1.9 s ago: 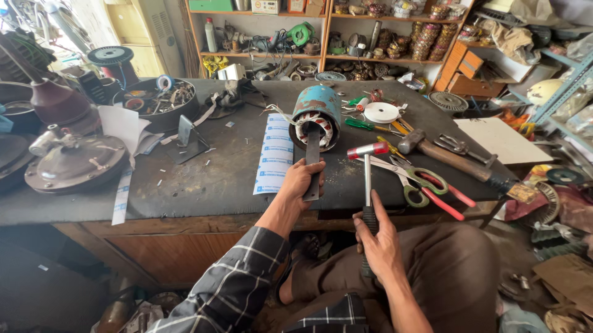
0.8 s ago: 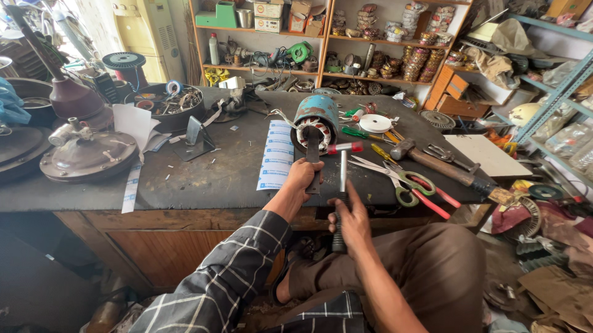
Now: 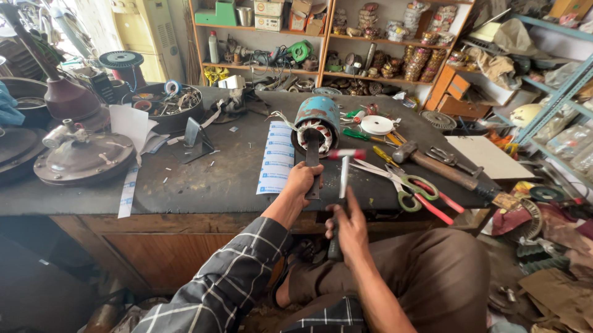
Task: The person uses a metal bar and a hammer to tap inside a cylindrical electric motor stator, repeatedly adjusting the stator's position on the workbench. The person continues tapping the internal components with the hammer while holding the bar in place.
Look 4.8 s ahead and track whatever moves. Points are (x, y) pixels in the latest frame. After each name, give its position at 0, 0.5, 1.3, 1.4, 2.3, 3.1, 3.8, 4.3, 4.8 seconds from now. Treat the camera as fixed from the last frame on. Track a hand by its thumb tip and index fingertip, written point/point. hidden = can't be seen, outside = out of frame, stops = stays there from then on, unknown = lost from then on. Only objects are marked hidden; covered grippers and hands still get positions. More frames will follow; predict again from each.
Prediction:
flat metal bar: (313, 164) (312, 167) (304, 172) (304, 172) (299, 175) (298, 177) (267, 178) (262, 156) (274, 140)
small red-headed hammer: (342, 192) (351, 186) (350, 181) (335, 183) (326, 184) (331, 186) (379, 238) (374, 239) (369, 238)
left hand: (322, 165)/(317, 165) (320, 166)/(315, 168) (308, 175)/(303, 171) (307, 175)/(302, 171) (304, 178)/(302, 175) (301, 185)/(298, 180) (274, 195)/(270, 191) (271, 169)/(255, 170) (304, 133)/(283, 113)
right hand: (335, 207)/(348, 185) (339, 200)/(359, 180) (335, 195)/(356, 172) (328, 198)/(348, 174) (317, 206)/(332, 180) (324, 206)/(337, 180) (372, 268)/(381, 234) (370, 265)/(378, 233) (364, 262)/(373, 235)

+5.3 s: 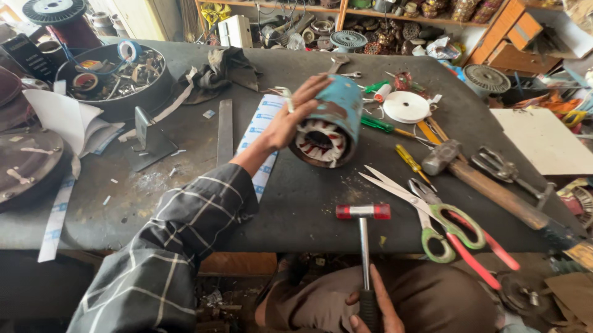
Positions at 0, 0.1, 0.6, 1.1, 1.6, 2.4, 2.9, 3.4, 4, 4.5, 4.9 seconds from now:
small red-headed hammer: (366, 273) (366, 273) (366, 278) (374, 285) (381, 294) (479, 242) (447, 217) (492, 181) (457, 217) (471, 232) (474, 233)
blue cylindrical motor stator: (329, 120) (338, 123) (379, 129) (362, 130) (366, 130) (356, 129) (362, 126) (373, 130) (352, 140) (353, 135) (353, 134)
green-handled scissors: (423, 206) (423, 206) (423, 206) (423, 206) (423, 206) (423, 206) (450, 210) (460, 189) stops
left hand: (315, 105)/(329, 79) (332, 108)/(345, 83) (432, 145)/(425, 128) (406, 146)/(405, 116) (378, 140)/(372, 82) (353, 135)/(338, 97) (396, 127)/(389, 89) (414, 120)/(407, 84) (394, 123)/(380, 92) (397, 125)/(394, 88) (414, 140)/(396, 99)
right hand: (351, 308)/(373, 267) (352, 308)/(373, 269) (357, 320)/(375, 273) outside/(381, 282) outside/(388, 291) (433, 276)/(479, 259) (452, 247)/(484, 222) (480, 207)/(511, 193) (438, 239)/(436, 224) (451, 256)/(451, 237) (452, 255)/(453, 236)

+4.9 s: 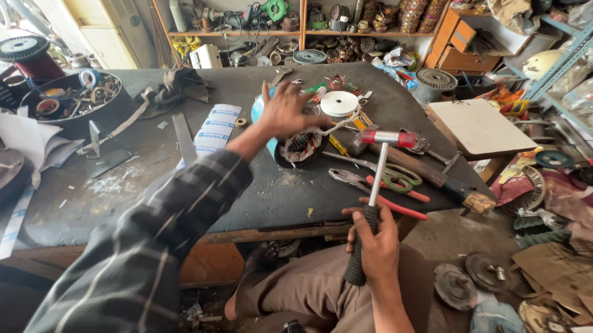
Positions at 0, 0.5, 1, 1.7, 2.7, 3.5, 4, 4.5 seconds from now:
flat metal bar: (188, 152) (188, 152) (188, 152) (188, 152) (188, 152) (182, 151) (175, 154) (175, 154)
small red-headed hammer: (375, 193) (369, 201) (364, 200) (352, 216) (340, 254) (346, 252) (356, 256) (360, 258)
blue cylindrical motor stator: (289, 127) (277, 123) stops
left hand: (328, 123)/(315, 91) (292, 130)/(299, 105) (295, 129)/(298, 106) (261, 120)/(269, 108) (245, 121)/(251, 105) (199, 163)/(190, 140) (184, 175)/(162, 147) (183, 179)/(165, 161)
right hand: (357, 213)/(362, 199) (354, 222)/(357, 209) (348, 220)/(351, 207) (334, 237)/(338, 222) (324, 279)/(327, 259) (330, 276)/(332, 258) (340, 280)/(341, 263) (345, 282)/(345, 262)

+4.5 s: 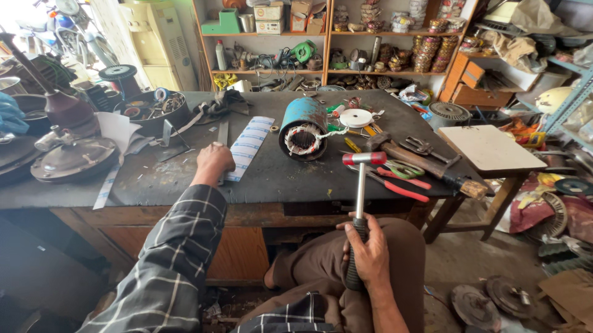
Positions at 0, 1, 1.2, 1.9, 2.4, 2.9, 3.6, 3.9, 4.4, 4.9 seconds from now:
flat metal bar: (222, 148) (250, 222) (270, 215) (303, 172) (301, 173) stops
small red-headed hammer: (359, 209) (356, 205) (357, 204) (366, 198) (345, 186) (329, 181) (321, 174) (326, 167) (316, 182) (325, 178)
left hand: (227, 164)/(215, 151) (251, 241)/(250, 226) (275, 236)/(278, 218) (313, 174)/(309, 172) (310, 171)/(307, 171) (305, 168)/(306, 166) (304, 168)/(305, 164) (304, 173)/(306, 168) (299, 180)/(303, 175) (302, 172)/(304, 168)
right hand: (347, 225)/(348, 215) (344, 223)/(346, 212) (344, 221)/(346, 211) (352, 214)/(354, 205) (341, 199)/(350, 174) (328, 198)/(335, 173) (319, 187)/(323, 160) (323, 183)/(330, 154) (316, 198)/(322, 169) (322, 194)/(331, 165)

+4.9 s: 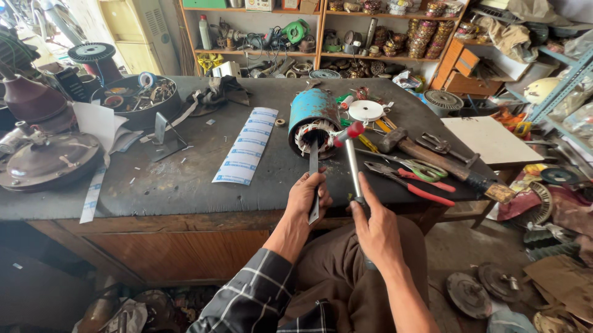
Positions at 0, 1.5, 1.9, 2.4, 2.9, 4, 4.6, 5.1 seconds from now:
flat metal bar: (314, 176) (321, 194) (324, 181) (323, 176) (319, 175) (314, 184) (311, 190) (323, 182)
small red-headed hammer: (357, 185) (374, 196) (374, 199) (362, 179) (361, 182) (341, 182) (343, 196) (382, 204)
left hand: (323, 174)/(324, 169) (336, 202)/(332, 194) (336, 183)/(333, 177) (335, 176)/(332, 171) (330, 171)/(328, 168) (324, 188)/(325, 179) (321, 198)/(323, 188) (336, 183)/(332, 178)
right hand: (354, 203)/(363, 171) (369, 212)/(380, 182) (369, 215)/(380, 185) (360, 189)/(373, 161) (359, 198)/(365, 166) (339, 193)/(348, 159) (345, 214)/(349, 182) (374, 221)/(387, 190)

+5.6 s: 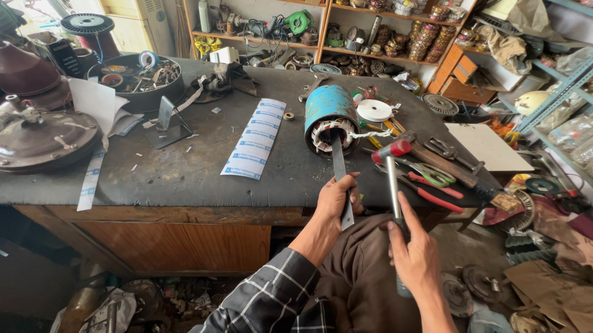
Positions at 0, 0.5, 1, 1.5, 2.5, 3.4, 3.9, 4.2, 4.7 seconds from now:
flat metal bar: (341, 178) (340, 174) (342, 174) (341, 179) (340, 177) (336, 189) (302, 224) (272, 179) (301, 98)
small red-headed hammer: (396, 206) (373, 194) (387, 170) (377, 181) (387, 177) (372, 187) (416, 218) (416, 214) (402, 208)
left hand: (355, 180)/(355, 174) (352, 175)/(353, 171) (354, 172)/(355, 170) (353, 179)/(353, 177) (353, 175)/(352, 172) (348, 197)/(350, 191) (308, 256)/(306, 247) (285, 204)/(281, 197) (308, 125)/(310, 118)
right hand: (389, 225)/(400, 193) (372, 202)/(377, 168) (380, 185)/(393, 152) (377, 190)/(385, 153) (385, 196)/(390, 165) (370, 196)/(371, 163) (413, 233)/(421, 203) (414, 232)/(421, 203) (400, 224)/(406, 198)

